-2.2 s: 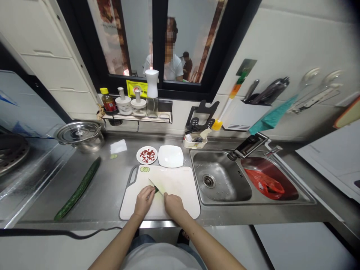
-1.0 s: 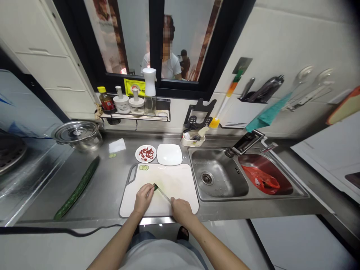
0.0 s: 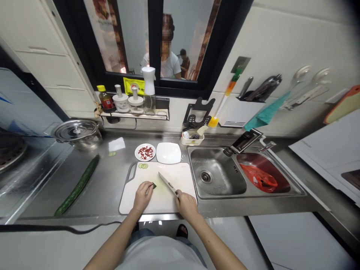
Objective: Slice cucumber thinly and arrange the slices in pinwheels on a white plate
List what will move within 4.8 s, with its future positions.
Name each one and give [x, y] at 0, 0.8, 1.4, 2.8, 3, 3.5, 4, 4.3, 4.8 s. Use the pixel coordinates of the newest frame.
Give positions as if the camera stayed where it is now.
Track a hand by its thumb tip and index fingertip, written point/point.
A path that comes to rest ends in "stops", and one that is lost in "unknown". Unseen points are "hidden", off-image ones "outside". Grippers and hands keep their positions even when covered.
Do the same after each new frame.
kitchen knife with black handle: [173, 190] [175, 190] [176, 192] [180, 190] [180, 190] [178, 187] [173, 188] [166, 191] [163, 192]
thin round cucumber slice: hidden [169, 179] [170, 182] [148, 166] stops
left hand: [152, 186]/[154, 184] [158, 180]/[158, 175] [169, 181]/[169, 181] [147, 168]/[148, 166] [147, 167]/[147, 166] [146, 176]/[147, 176] [150, 185]/[151, 185] [152, 186]/[154, 185] [152, 186]/[154, 185]
right hand: [177, 196]/[177, 195] [177, 197]/[176, 187] [177, 198]/[176, 188] [182, 195]/[182, 187] [182, 196]/[181, 188] [180, 193]/[179, 188] [176, 192]/[175, 193] [170, 194]/[171, 196] [167, 195]/[168, 196]

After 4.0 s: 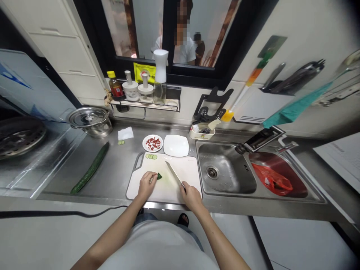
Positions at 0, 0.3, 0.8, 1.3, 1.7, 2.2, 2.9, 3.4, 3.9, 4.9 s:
kitchen knife with black handle: [179, 181] [171, 183] [169, 183] [169, 183] [168, 183] [170, 185] [168, 181] [167, 181] stops
right hand: [182, 186]/[181, 186] [175, 187]/[176, 188] [173, 187]/[173, 188] [173, 188]/[173, 187] [174, 189]/[173, 188] [175, 190]/[174, 189] [174, 186]/[173, 186] [173, 186]/[171, 186] [169, 184]/[168, 184] [170, 185]/[168, 185]

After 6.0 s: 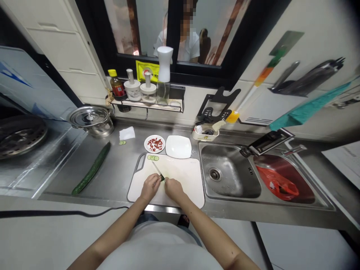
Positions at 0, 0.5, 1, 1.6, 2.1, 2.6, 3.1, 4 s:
kitchen knife with black handle: [164, 177] [166, 180] [167, 182] [167, 183] [165, 180] [166, 180] [172, 190] [181, 184]
left hand: [159, 179]/[162, 179] [159, 179]/[161, 180] [159, 179]/[161, 179] [159, 179]/[161, 179] [159, 179]/[161, 179] [159, 179]/[162, 179] [159, 179]/[161, 178] [149, 170]/[150, 167]
right hand: [168, 182]/[166, 182] [169, 185]/[168, 185] [172, 188]/[170, 187] [172, 188]/[170, 187] [169, 185]/[168, 185] [170, 186]/[168, 185] [178, 196]/[175, 194] [187, 190]/[184, 180]

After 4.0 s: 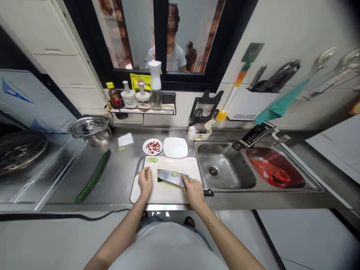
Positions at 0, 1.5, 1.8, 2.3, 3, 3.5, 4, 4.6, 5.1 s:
kitchen knife with black handle: [181, 181] [187, 183] [187, 183] [187, 182] [182, 180] [176, 177] [170, 182] [169, 182] [172, 187]
thin round cucumber slice: [175, 174] [157, 160] stops
left hand: [149, 170]/[150, 168] [155, 160]/[155, 159] [155, 160]/[155, 158] [155, 160]/[156, 160] [153, 169]/[153, 167] [157, 178]/[159, 177] [160, 179]/[162, 179] stops
right hand: [187, 186]/[183, 176] [193, 189]/[190, 179] [193, 190]/[190, 180] [193, 189]/[189, 180] [188, 185]/[185, 179] [179, 181]/[179, 182] [174, 186]/[174, 188] [173, 186]/[173, 187] [177, 193]/[176, 193]

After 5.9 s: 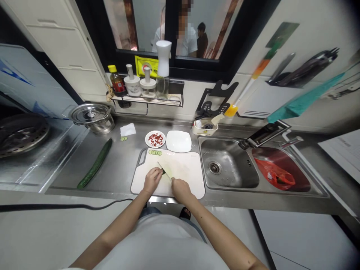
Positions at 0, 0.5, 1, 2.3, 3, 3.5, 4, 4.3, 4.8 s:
kitchen knife with black handle: [170, 177] [168, 175] [165, 172] [170, 177] [164, 170] [169, 176] [172, 179] [174, 178] [179, 177]
right hand: [175, 183]/[172, 183] [173, 180]/[171, 180] [170, 177]/[168, 177] [176, 184]/[174, 183] [169, 175]/[168, 175] [174, 180]/[172, 181] [177, 183]/[176, 184] [179, 183]/[179, 185] [181, 181]/[182, 176]

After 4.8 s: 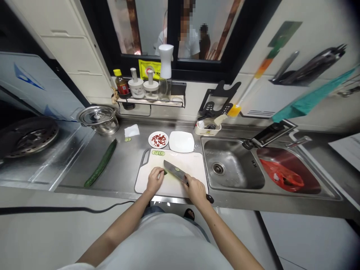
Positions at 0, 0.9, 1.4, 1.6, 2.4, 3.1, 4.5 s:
kitchen knife with black handle: [182, 177] [184, 179] [187, 180] [190, 181] [192, 180] [190, 179] [175, 178]
thin round cucumber slice: [177, 170] [174, 169] [174, 165] [166, 159] [165, 154] stops
left hand: [163, 172]/[165, 171] [171, 170]/[172, 162] [173, 164]/[173, 163] [166, 158]/[165, 157] [162, 154]/[161, 155] [157, 159]/[157, 158] [164, 173]/[166, 171]
right hand: [184, 181]/[185, 176] [187, 186]/[185, 173] [191, 186]/[188, 176] [195, 188]/[193, 177] [195, 188]/[195, 178] [195, 186]/[193, 179] [178, 183]/[179, 184]

